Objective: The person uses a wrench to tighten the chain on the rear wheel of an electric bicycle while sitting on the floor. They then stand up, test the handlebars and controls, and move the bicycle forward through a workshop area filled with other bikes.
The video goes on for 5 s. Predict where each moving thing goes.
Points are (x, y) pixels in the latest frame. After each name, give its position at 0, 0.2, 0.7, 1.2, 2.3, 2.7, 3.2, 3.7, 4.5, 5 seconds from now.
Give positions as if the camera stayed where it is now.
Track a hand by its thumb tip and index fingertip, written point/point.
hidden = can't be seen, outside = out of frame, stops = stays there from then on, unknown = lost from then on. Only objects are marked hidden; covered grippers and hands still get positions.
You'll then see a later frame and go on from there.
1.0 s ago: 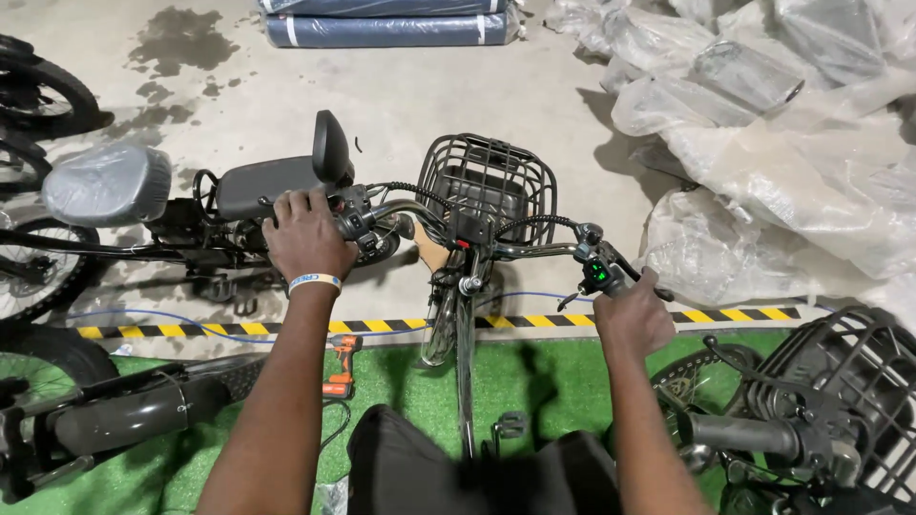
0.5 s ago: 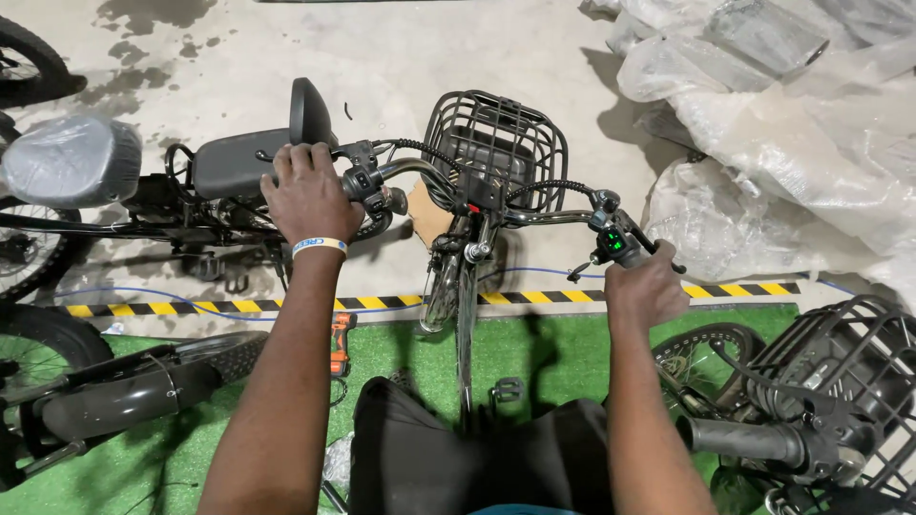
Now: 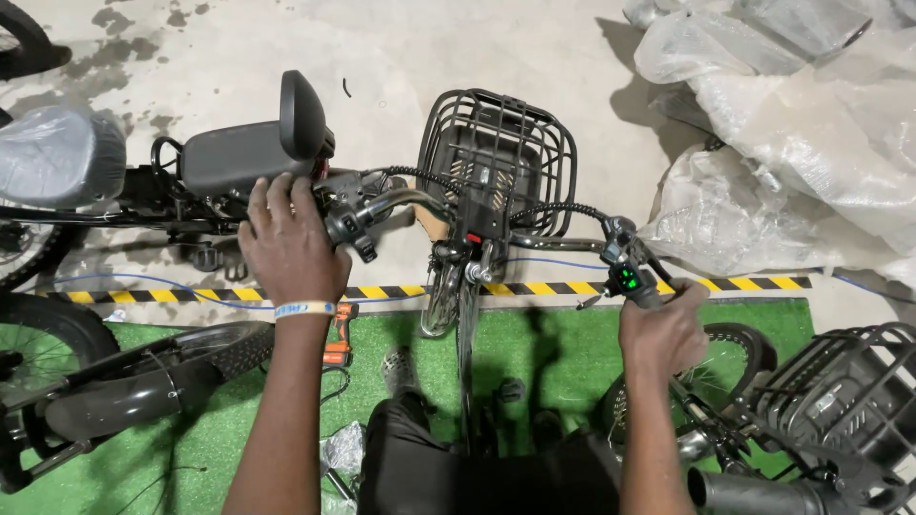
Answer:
black electric bicycle with front basket: (469, 300) (455, 302) (423, 259) (446, 213) (506, 97) (507, 75) (508, 72) (507, 75) (483, 138) (459, 136)
left hand: (327, 249)/(299, 187) (298, 253)/(266, 196) (281, 230)/(243, 167) (323, 198)/(292, 152) (400, 28)/outside outside outside (529, 107)/(484, 107) (507, 128)/(458, 112) (466, 137)/(442, 122)
right hand: (648, 310)/(678, 294) (638, 313)/(646, 308) (590, 276)/(609, 277) (621, 216)/(635, 216) (631, 36)/(638, 47) outside outside outside (470, 114)/(438, 111) (432, 116)/(413, 111)

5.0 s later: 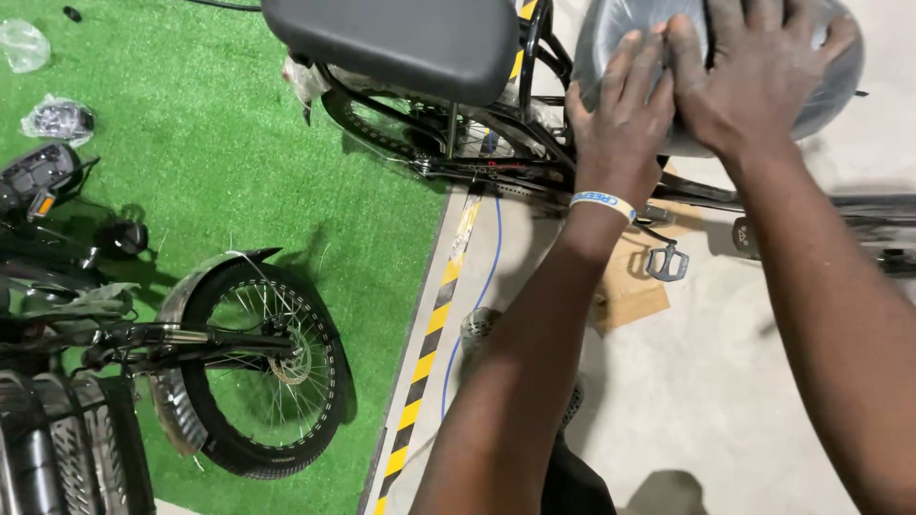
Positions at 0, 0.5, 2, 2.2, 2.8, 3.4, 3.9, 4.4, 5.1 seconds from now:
black electric bicycle with front basket: (658, 157) (636, 160) (603, 130) stops
left hand: (636, 132)/(672, 69) (622, 124)/(667, 50) (506, 183)/(500, 175) (472, 195)/(473, 197) (434, 173)/(431, 178) (434, 180)/(432, 180) (430, 169)/(428, 171) (446, 185)/(439, 180) (452, 190)/(440, 184)
right hand: (682, 21)/outside (698, 19)/(708, 33) (622, 107)/(670, 93) unknown

